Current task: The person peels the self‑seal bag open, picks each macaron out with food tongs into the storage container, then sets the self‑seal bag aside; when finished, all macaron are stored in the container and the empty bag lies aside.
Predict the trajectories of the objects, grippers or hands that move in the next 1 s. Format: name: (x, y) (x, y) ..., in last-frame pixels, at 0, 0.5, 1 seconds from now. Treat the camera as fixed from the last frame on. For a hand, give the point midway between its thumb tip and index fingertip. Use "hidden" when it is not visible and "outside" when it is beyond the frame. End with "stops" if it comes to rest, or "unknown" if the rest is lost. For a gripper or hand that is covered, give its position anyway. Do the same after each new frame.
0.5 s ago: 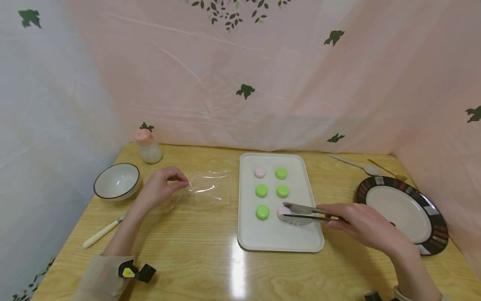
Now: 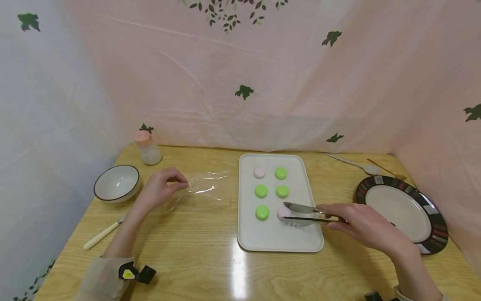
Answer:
metal food tongs: (316, 214) (329, 184) hidden
right hand: (322, 218) (334, 187) unknown

